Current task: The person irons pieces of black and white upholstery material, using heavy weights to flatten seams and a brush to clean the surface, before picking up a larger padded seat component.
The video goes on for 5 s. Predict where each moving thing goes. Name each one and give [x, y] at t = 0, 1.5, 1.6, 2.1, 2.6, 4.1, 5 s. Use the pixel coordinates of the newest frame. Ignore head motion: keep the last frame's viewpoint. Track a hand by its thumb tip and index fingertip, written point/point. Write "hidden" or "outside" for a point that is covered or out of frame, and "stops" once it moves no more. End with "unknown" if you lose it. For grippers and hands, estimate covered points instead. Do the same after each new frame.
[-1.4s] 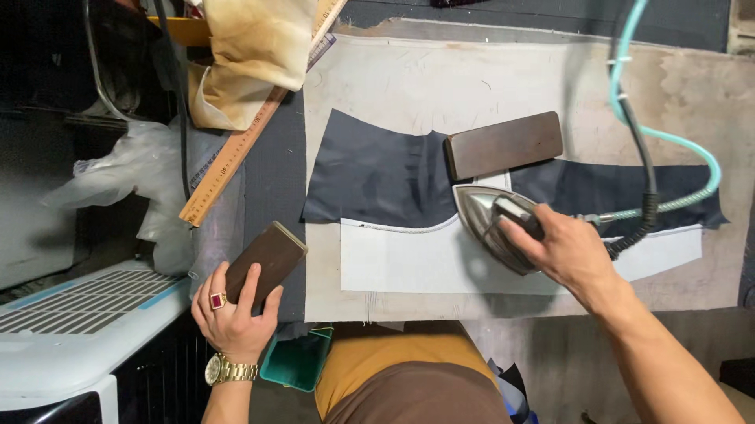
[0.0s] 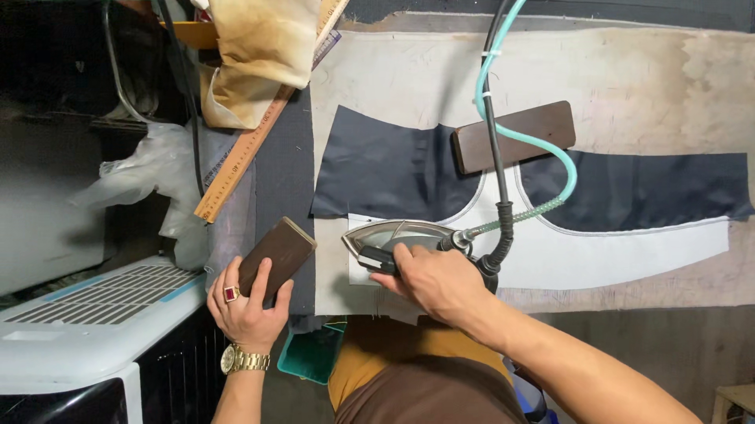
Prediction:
steam iron: [407, 252] [456, 246] [472, 246] [459, 250] [423, 254] [403, 253] [461, 253]
brown rectangular weight: [275, 258] [275, 262] [276, 262] [272, 265] [272, 265] [273, 266] [344, 258]
left hand: [288, 277]/[268, 261] [289, 279]/[267, 263] [291, 283]/[267, 264] [286, 283]/[265, 266] [284, 281]/[265, 265] [287, 282]/[265, 264] [350, 280]/[343, 254]
right hand: [373, 282]/[413, 268] [429, 269]/[463, 261] [451, 266]/[482, 256] [445, 271]/[462, 254] [403, 274]/[426, 254] [375, 275]/[405, 264] [436, 276]/[464, 261]

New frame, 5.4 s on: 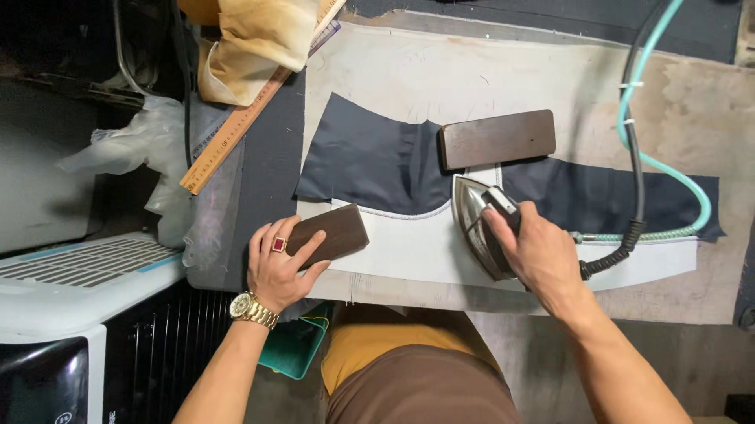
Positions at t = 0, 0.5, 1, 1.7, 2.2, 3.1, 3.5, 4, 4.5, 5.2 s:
steam iron: [493, 226] [474, 236] [482, 270] [519, 260] [512, 241] [527, 211] [543, 237] [617, 271] [581, 268] [577, 288]
brown rectangular weight: [323, 237] [323, 236] [442, 211] [379, 219] [375, 219] [361, 219] stops
brown rectangular weight: [497, 140] [497, 140] [497, 140] [497, 140] [497, 140] [491, 98] [486, 139] [481, 139] [476, 137] [475, 177]
left hand: [328, 256]/[324, 233] [330, 258]/[324, 233] [444, 236]/[446, 210] [400, 245]/[403, 219] [403, 242]/[404, 218] [470, 125]/[500, 87] [469, 167]/[493, 132] [471, 164]/[488, 132] [468, 164]/[485, 132] [611, 247]/[620, 254]
right hand: [490, 219]/[519, 227] [458, 253]/[478, 243] [465, 307]/[487, 287] [502, 260]/[526, 267] [489, 232]/[514, 242] [515, 188]/[530, 201] [529, 212]/[541, 228] [599, 257]/[613, 266] [546, 275]/[558, 263] [559, 261]/[562, 284]

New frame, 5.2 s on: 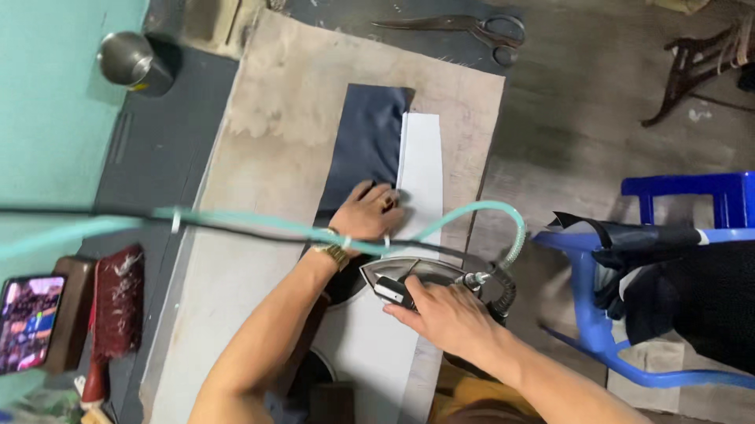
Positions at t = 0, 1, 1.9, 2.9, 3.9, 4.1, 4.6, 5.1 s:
steam iron: [422, 286] [421, 279] [413, 240] [413, 231] [420, 179] [420, 178] [421, 180] [424, 138]
left hand: [395, 220]/[404, 211] [412, 118]/[404, 114] [411, 120]/[406, 113] [411, 117]/[405, 111] [415, 96]/[409, 99] [414, 97]/[406, 99] [413, 98]/[407, 96] [416, 82]/[412, 80]
right hand: [389, 311]/[418, 296] [385, 301]/[423, 299] [396, 239]/[425, 211] [399, 222]/[417, 206] [406, 153]/[428, 162] [406, 156]/[426, 163] [406, 156]/[427, 162] [401, 108]/[429, 125]

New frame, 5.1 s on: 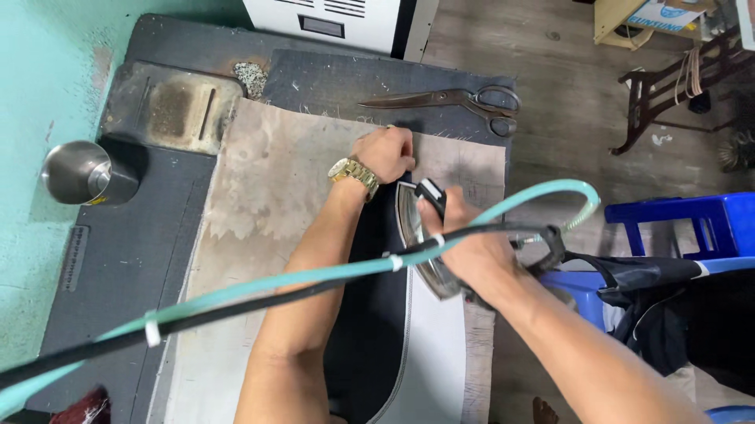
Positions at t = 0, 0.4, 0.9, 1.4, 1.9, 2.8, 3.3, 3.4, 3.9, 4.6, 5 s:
steam iron: [441, 236] [452, 218] [454, 210] [464, 211] [468, 188] [432, 418] [426, 376] [427, 347] [445, 245] [466, 178] [477, 103]
brown rectangular weight: outside outside outside [361, 389] [419, 274] [412, 196] [412, 196] [412, 196] [426, 172] [427, 275] [420, 190]
left hand: [413, 160]/[409, 157] [320, 290]/[316, 289] outside outside [439, 304]/[420, 289] outside [329, 361]/[322, 359] [381, 262]/[362, 254] [415, 190]/[417, 158] [445, 298]/[422, 274] [439, 216]/[416, 190]
right hand: [415, 209]/[441, 216] [417, 176]/[448, 181] [435, 159]/[457, 190] [430, 163]/[449, 183] [430, 168]/[450, 149] outside outside/[411, 391] [428, 404]/[411, 360] [427, 292]/[427, 261] [434, 180]/[469, 174] [437, 109]/[452, 97]

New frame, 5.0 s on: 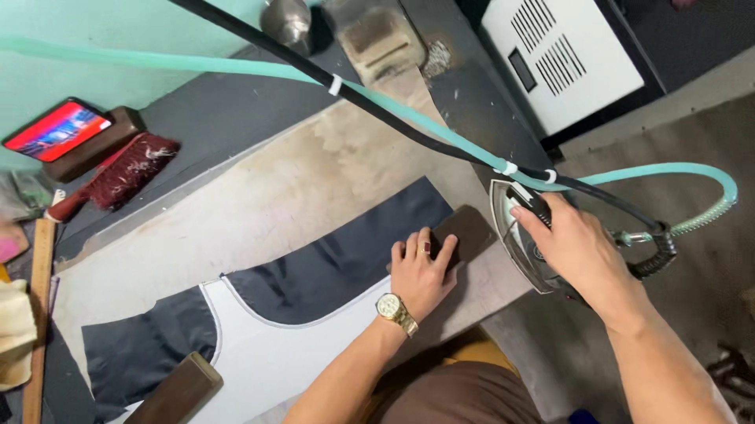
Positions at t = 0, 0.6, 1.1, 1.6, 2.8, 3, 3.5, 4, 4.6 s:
steam iron: [543, 236] [403, 90] [394, 99] stops
brown rectangular weight: [177, 392] [177, 392] [161, 409] outside outside stops
brown rectangular weight: [454, 241] [321, 146] [288, 143] stops
black and white fabric panel: [271, 324] [271, 324] [271, 324] [271, 324] [260, 350] [237, 392] [285, 342] [286, 291] [275, 298]
left hand: [447, 269]/[450, 239] [321, 175]/[316, 139] [201, 379]/[180, 338] outside outside outside [72, 387]/[72, 385] [187, 302]/[181, 284] [175, 352]/[151, 335]
right hand: [515, 210]/[537, 214] [375, 64]/[394, 61] [452, 176]/[455, 171] [480, 229]/[487, 222] [422, 293]/[402, 286] [446, 283]/[439, 268] [413, 229]/[424, 218] [385, 215]/[390, 193] [344, 238]/[354, 215]

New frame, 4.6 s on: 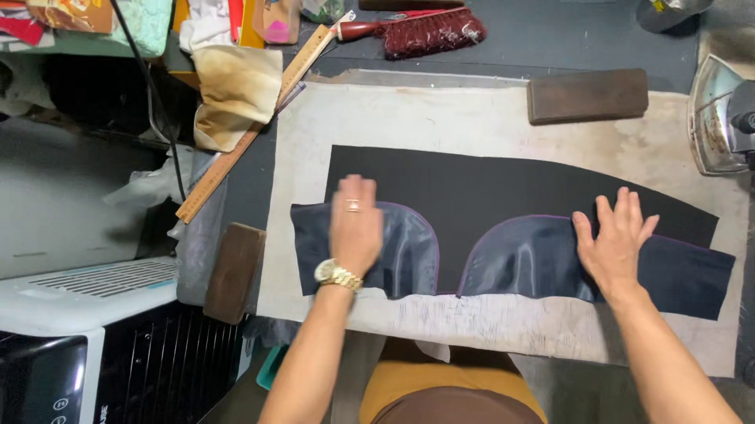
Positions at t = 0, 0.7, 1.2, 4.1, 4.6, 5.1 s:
steam iron: [725, 118] [725, 118] [725, 118] [668, 242] [439, 283] [387, 242]
brown rectangular weight: [234, 273] [239, 263] [346, 166] [371, 157] stops
brown rectangular weight: [586, 97] [574, 88] [453, 208] [492, 218] stops
left hand: [376, 215]/[367, 186] [259, 277]/[231, 255] [353, 193]/[348, 157] [402, 265]/[409, 254] [358, 273]/[365, 264] [317, 240]/[323, 238]
right hand: [580, 219]/[598, 205] [576, 116]/[569, 58] [432, 227]/[461, 210] [699, 230]/[704, 250] [435, 275]/[452, 270] [354, 244]/[389, 253]

